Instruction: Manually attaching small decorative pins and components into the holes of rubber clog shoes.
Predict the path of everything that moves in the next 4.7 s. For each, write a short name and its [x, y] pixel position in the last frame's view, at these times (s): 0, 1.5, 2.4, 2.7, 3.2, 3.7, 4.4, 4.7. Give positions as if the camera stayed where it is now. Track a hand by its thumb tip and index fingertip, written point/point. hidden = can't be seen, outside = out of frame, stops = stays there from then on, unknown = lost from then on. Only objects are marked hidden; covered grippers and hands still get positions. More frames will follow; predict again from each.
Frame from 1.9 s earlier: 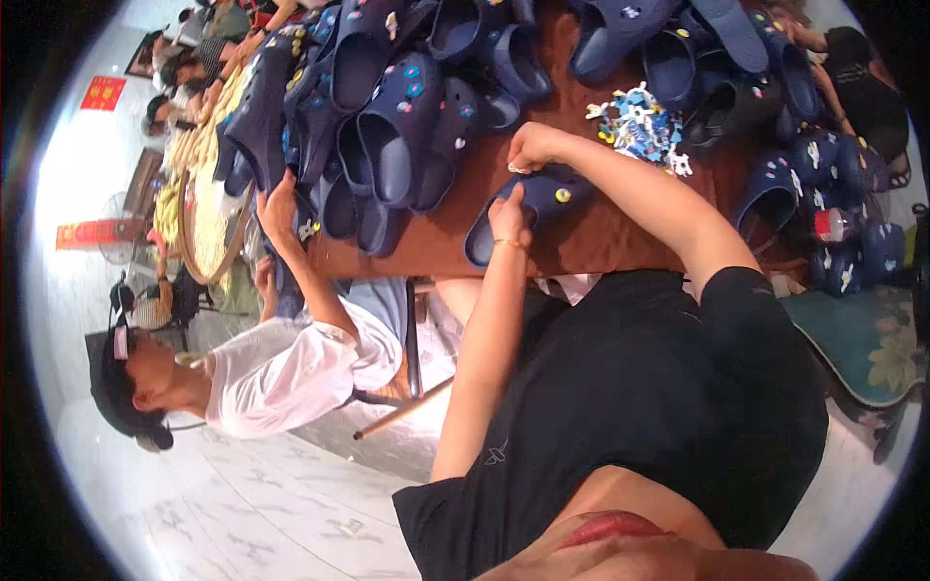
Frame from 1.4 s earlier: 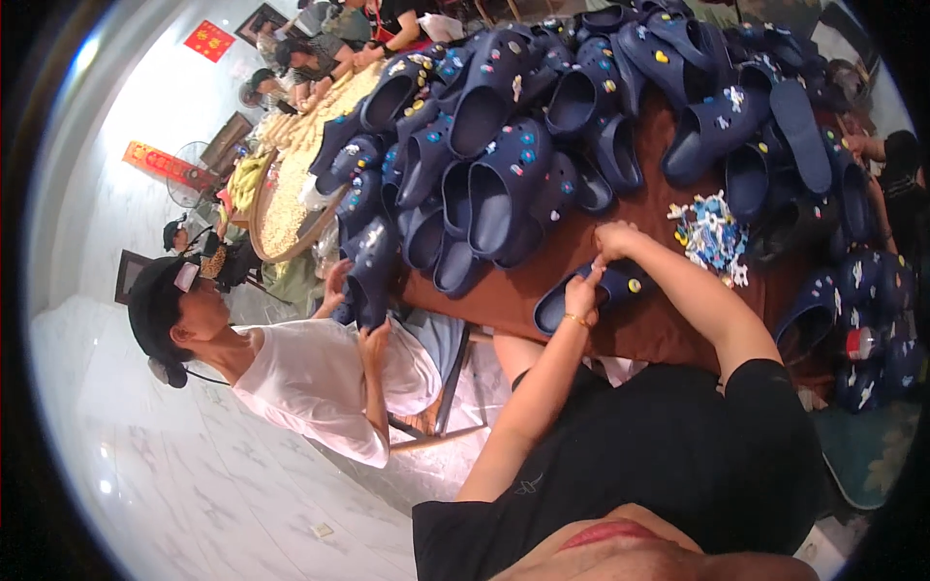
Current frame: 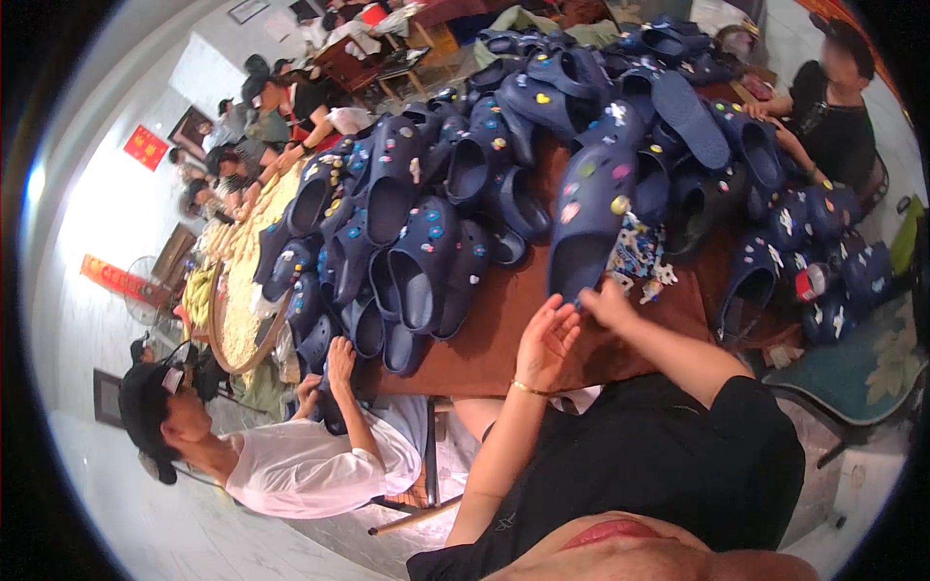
navy clog with charms: [593, 218] [621, 117] stops
navy clog with white figure charm: [395, 177] [400, 165] [535, 319] [532, 335] [528, 334] [535, 336] [530, 318] [543, 276]
white shoe charm: hidden hidden hidden hidden [579, 231] [560, 282] hidden hidden
left hand: [551, 314]/[559, 301] [422, 170]/[410, 163] [498, 314]/[504, 296] [531, 355]/[526, 351] [545, 342]/[538, 359] [549, 350]/[549, 361] [540, 331]/[540, 331] [570, 316]/[565, 301]
right hand: [583, 294]/[587, 275] [565, 333]/[568, 332] [586, 291]/[583, 289] [602, 250]/[600, 242] [583, 231]/[583, 233] [568, 280]/[563, 276] [577, 353]/[578, 329] [579, 349]/[591, 324]

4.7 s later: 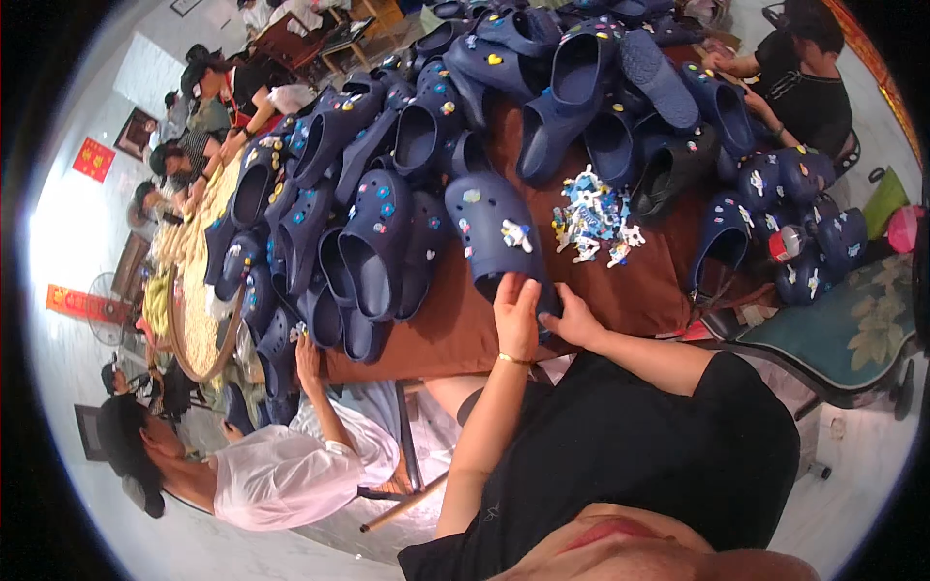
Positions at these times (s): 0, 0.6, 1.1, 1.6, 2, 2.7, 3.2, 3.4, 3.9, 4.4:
navy clog with white figure charm: [497, 244] [634, 86] [605, 131] stops
navy clog with flower and smiley charms: [426, 128] [426, 128] [426, 128] [428, 125] [489, 253] [496, 311] [492, 307] [499, 306] [493, 317] [491, 311]
left hand: [530, 283]/[523, 268] [502, 322]/[493, 307] [494, 325]/[490, 313] [497, 326]/[495, 313] [483, 315]/[466, 303] [465, 329]/[458, 322] [490, 289]/[500, 295] [502, 289]/[504, 287] [509, 291]/[511, 287] [511, 292]/[514, 287]
right hand: [543, 317]/[552, 289] [641, 143]/[657, 130] [494, 185]/[481, 168] [447, 177]/[443, 163] [526, 313]/[523, 305] [556, 208]/[555, 208] [539, 194]/[541, 197] [507, 236]/[507, 235] [499, 271]/[495, 259] [501, 271]/[492, 252]

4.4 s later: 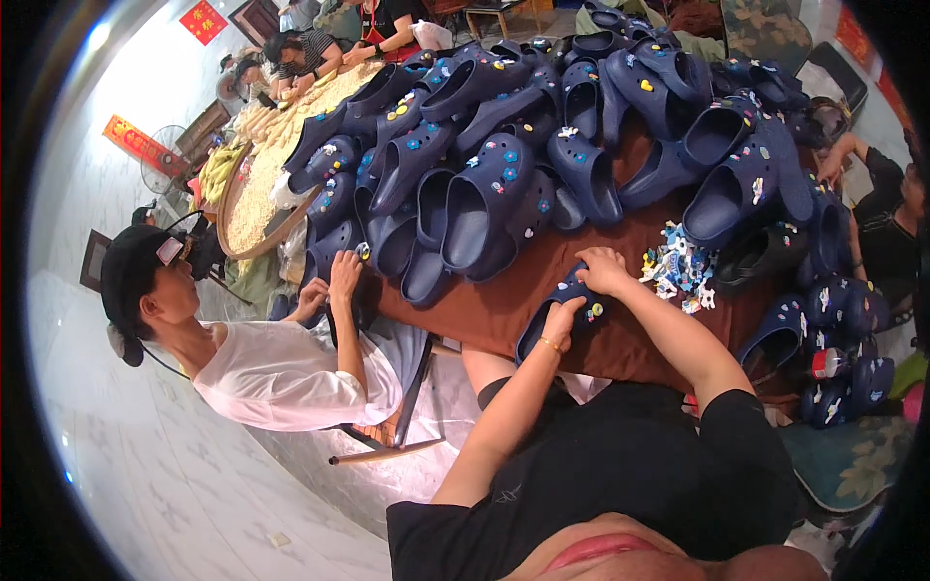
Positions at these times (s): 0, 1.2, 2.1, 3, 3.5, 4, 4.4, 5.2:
navy clog with flower and smiley charms: [564, 309] [585, 254] [765, 145] stops
navy clog with rainbow and smiley charms: [472, 80] [472, 80] [472, 80] [472, 80] [476, 85] [496, 70] [579, 238] [570, 303]
left hand: [584, 301]/[587, 298] [578, 250]/[585, 242] [564, 331]/[559, 313] [437, 143]/[426, 121] [439, 123]/[437, 116] [471, 135]/[463, 117] [534, 323]/[528, 304] [591, 289]/[581, 296]
right hand: [581, 278]/[579, 258] [574, 341]/[593, 306] [733, 171]/[728, 168] [581, 305]/[583, 304] [581, 308]/[584, 308] [578, 308]/[580, 309] [595, 277]/[596, 275] [657, 244]/[658, 244]

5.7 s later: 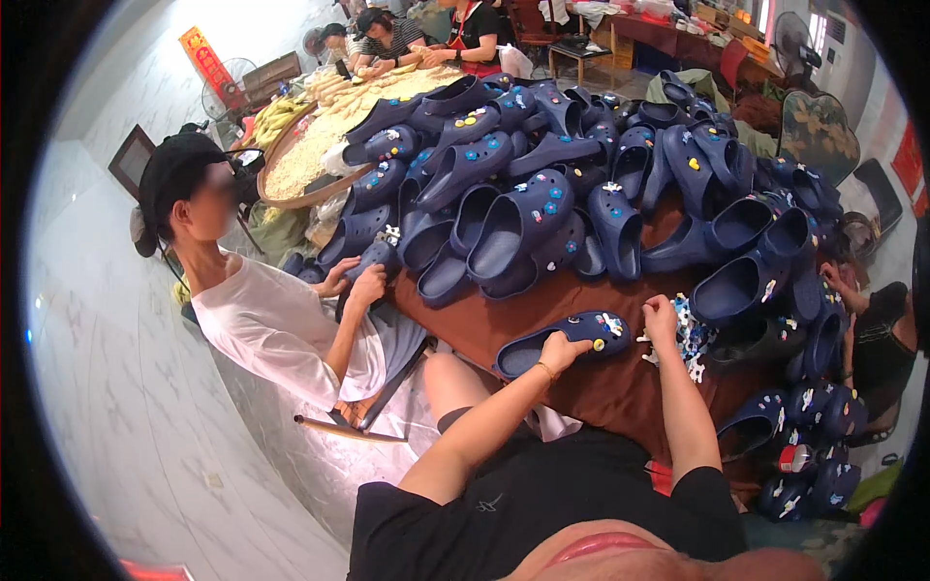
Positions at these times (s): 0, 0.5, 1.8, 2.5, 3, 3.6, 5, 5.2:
navy clog with rainbow and smiley charms: [567, 343] [561, 346] [565, 349] [585, 323] [702, 226] [764, 179] stops
left hand: [588, 346]/[577, 346] [593, 345]/[576, 357] [594, 357]/[574, 365] [584, 329]/[583, 325] [609, 367]/[610, 344] [559, 351]/[561, 339] [613, 424]/[621, 429] [621, 419]/[626, 421]
right hand: [649, 308]/[653, 306] [598, 341]/[599, 337] [597, 358]/[614, 353] [556, 398]/[580, 378] [687, 282]/[694, 281] [608, 327]/[604, 333] [499, 468]/[491, 460] [495, 467]/[489, 457]

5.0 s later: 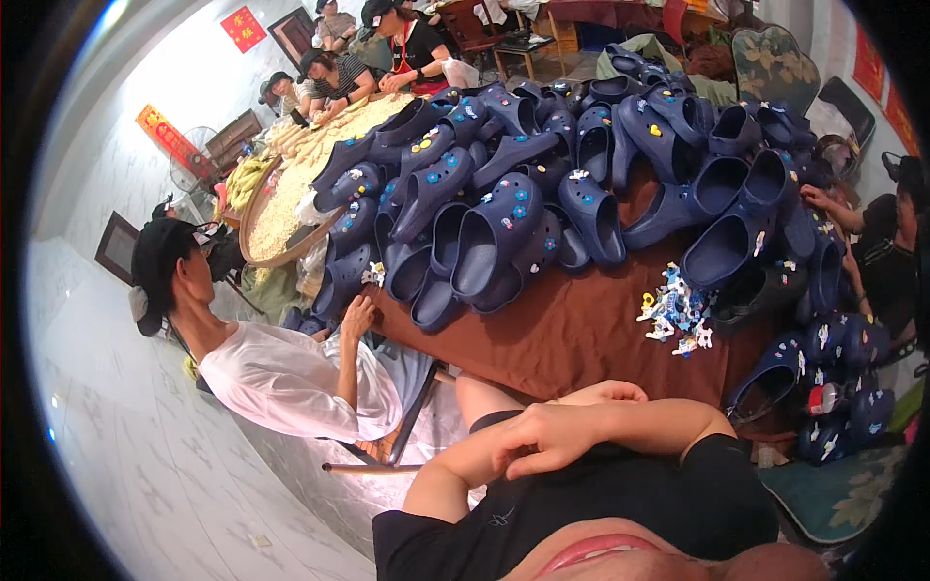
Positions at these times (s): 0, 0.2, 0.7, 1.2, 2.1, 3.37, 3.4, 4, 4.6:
navy clog with orange flower charm: [596, 139] [596, 139] [596, 139] [596, 139] [599, 138] [581, 138] [572, 147] [565, 365] [568, 354]
left hand: [628, 409]/[637, 412] [635, 402]/[641, 403] [646, 413]/[649, 414] [563, 337]/[561, 331] [570, 339]/[566, 324] [563, 337]/[558, 323] [557, 337]/[551, 324] [529, 373]/[532, 349] [555, 369]/[551, 364]
right hand: [516, 476]/[507, 469] [511, 475]/[504, 466] [510, 474]/[505, 470] [567, 346]/[565, 348] [596, 168]/[608, 169] [608, 173]/[604, 175] [599, 187]/[595, 188] [634, 325]/[639, 322] [644, 289]/[644, 285]

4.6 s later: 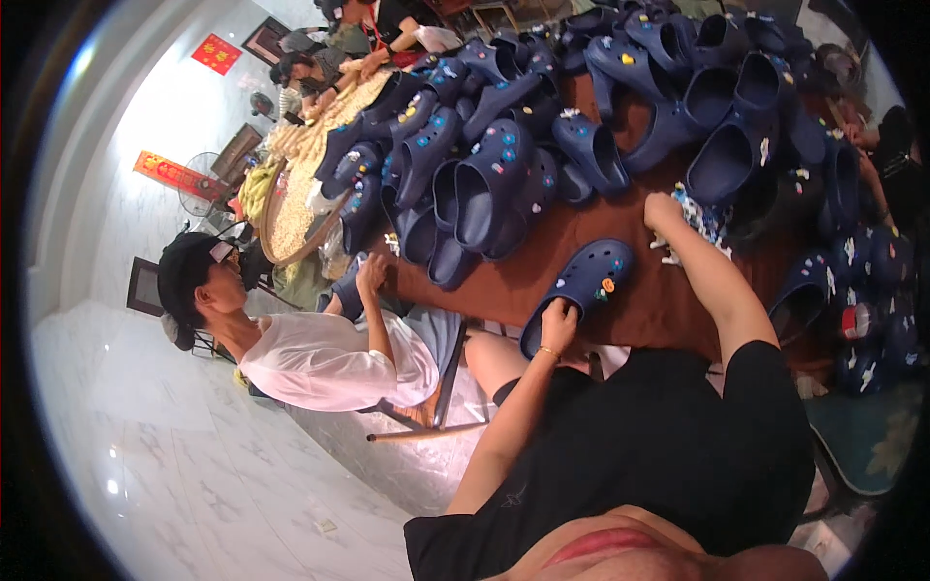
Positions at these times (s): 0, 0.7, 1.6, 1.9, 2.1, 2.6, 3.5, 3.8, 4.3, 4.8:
navy clog with orange flower charm: [581, 290] [583, 284] [586, 298] [579, 290] [579, 285] [577, 288] [770, 240] [811, 251] [801, 247] [801, 247]
yellow heart charm: hidden [617, 223] [604, 265] [588, 255] [582, 246] [579, 248] [790, 226] [845, 223] [836, 226] [836, 226]
left hand: [574, 308]/[570, 303] [580, 289]/[575, 284] [590, 301]/[585, 304] [580, 299]/[573, 297] [579, 294]/[572, 294] [572, 292]/[566, 289] [682, 327]/[691, 299] [648, 324]/[653, 304] [561, 281]/[553, 269] [572, 285]/[560, 273]
right hand: [655, 215]/[655, 211] [624, 217]/[626, 213] [604, 264]/[607, 239] [615, 219]/[618, 214] [669, 208]/[669, 206] [623, 241]/[626, 233] [768, 268]/[783, 263] [797, 287]/[818, 285] [714, 206]/[713, 187] [578, 109]/[583, 106]

